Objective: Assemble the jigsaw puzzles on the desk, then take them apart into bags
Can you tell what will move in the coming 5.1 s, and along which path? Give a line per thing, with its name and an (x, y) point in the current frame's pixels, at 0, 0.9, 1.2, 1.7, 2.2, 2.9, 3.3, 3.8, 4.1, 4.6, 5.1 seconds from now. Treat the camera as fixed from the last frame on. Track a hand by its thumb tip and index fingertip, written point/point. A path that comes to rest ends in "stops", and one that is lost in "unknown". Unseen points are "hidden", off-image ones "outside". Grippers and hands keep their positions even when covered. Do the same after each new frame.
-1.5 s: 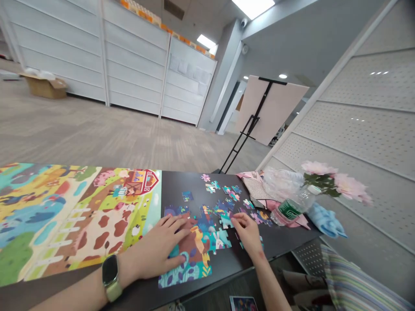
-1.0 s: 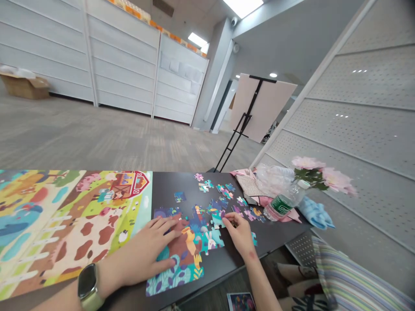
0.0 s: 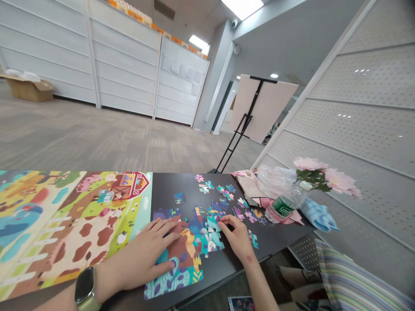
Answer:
teal jigsaw piece: (213, 222) (231, 222) (234, 228) (232, 235) (226, 237) stops
purple, teal and white jigsaw piece: hidden hidden hidden hidden hidden hidden hidden (243, 200) (251, 193) (231, 248) (224, 254)
right hand: (220, 222)/(219, 222) (239, 223)/(234, 217) (235, 234)/(230, 228) (227, 237)/(227, 228) (245, 236)/(235, 229) (241, 252)/(228, 244) (249, 221)/(240, 210) (239, 200)/(239, 196) (243, 192)/(243, 190) (233, 246)/(234, 237) (227, 253)/(226, 245)

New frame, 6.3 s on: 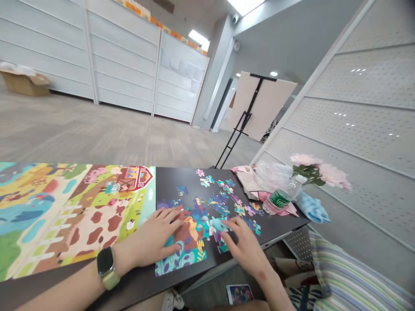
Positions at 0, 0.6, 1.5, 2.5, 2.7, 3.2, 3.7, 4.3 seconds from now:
white and turquoise jigsaw piece: (207, 181) (204, 180) (236, 236) (232, 238) stops
left hand: (182, 246)/(189, 223) (181, 246)/(186, 224) (181, 247)/(188, 224) (184, 242)/(189, 226) (191, 238)/(190, 225) (182, 291)/(183, 246) (190, 293)/(186, 253) (187, 287)/(184, 250)
right hand: (224, 230)/(219, 222) (202, 176)/(202, 174) (235, 230)/(232, 227) (243, 238)/(235, 229) (252, 230)/(244, 226) (254, 228)/(245, 229) (250, 226)/(243, 225) (248, 226)/(241, 225)

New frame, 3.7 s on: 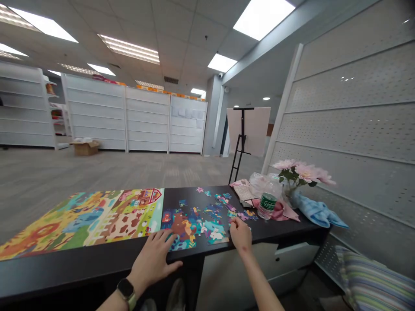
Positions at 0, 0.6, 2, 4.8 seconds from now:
left hand: (180, 263)/(179, 238) (179, 262)/(178, 238) (154, 266)/(181, 238) unknown

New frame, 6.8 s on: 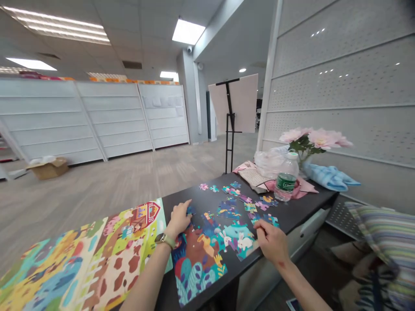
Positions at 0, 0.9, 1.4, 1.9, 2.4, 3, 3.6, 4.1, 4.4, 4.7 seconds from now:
orange and dark blue jigsaw piece: (267, 199) (264, 194) (262, 192) (258, 192) (247, 203) (244, 206) (227, 248) (225, 256) (224, 262) (224, 262)
left hand: (189, 215)/(191, 201) (199, 221)/(204, 216) (203, 262)/(206, 244) (207, 268)/(206, 248) (207, 270)/(207, 249) (206, 268)/(206, 250) (206, 267)/(206, 248) (205, 274)/(221, 256) (207, 278)/(224, 261) (206, 276)/(224, 263)
right hand: (260, 228)/(255, 230) (244, 205)/(243, 201) (259, 197)/(259, 193) (257, 197)/(256, 192) (247, 205)/(245, 201) (242, 209)/(249, 214) (230, 253)/(234, 251) (232, 256)/(228, 258) (236, 271)/(223, 265) (237, 270)/(229, 266)

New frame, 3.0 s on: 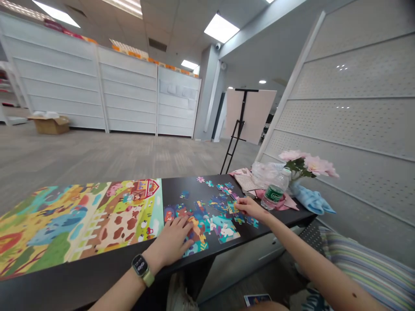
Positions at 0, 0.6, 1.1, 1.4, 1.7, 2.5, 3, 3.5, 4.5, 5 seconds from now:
orange and dark blue jigsaw piece: (235, 202) (213, 230) (210, 236) (209, 239) (209, 238) hidden hidden hidden hidden hidden
left hand: (193, 240)/(195, 228) (193, 240)/(195, 226) (191, 244)/(207, 234) (192, 247)/(208, 239) (192, 246)/(208, 240) (193, 248)/(208, 232) (191, 248)/(207, 234) (197, 247)/(210, 235) (201, 264)/(210, 239) (189, 270)/(209, 239)
right hand: (232, 205)/(236, 210) (214, 236)/(217, 235) (215, 238)/(212, 239) (216, 248)/(207, 241) (218, 247)/(211, 243) (245, 216)/(240, 217) (242, 252)/(237, 244) (240, 255)/(235, 242) (242, 262)/(236, 244) (250, 256)/(241, 248)

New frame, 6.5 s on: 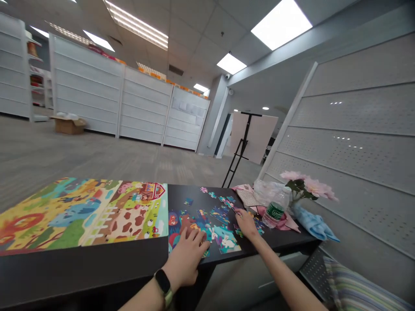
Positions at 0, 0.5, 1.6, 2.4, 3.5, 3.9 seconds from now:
turquoise and pink jigsaw piece: (231, 200) (221, 197) (217, 241) (217, 245) stops
green and yellow jigsaw piece: hidden hidden hidden hidden (244, 219) (236, 222)
right hand: (234, 214)/(235, 210) (221, 197)/(223, 194) (221, 255)/(212, 247) (220, 259)/(213, 248) (245, 219)/(246, 214) (237, 219)/(237, 216)

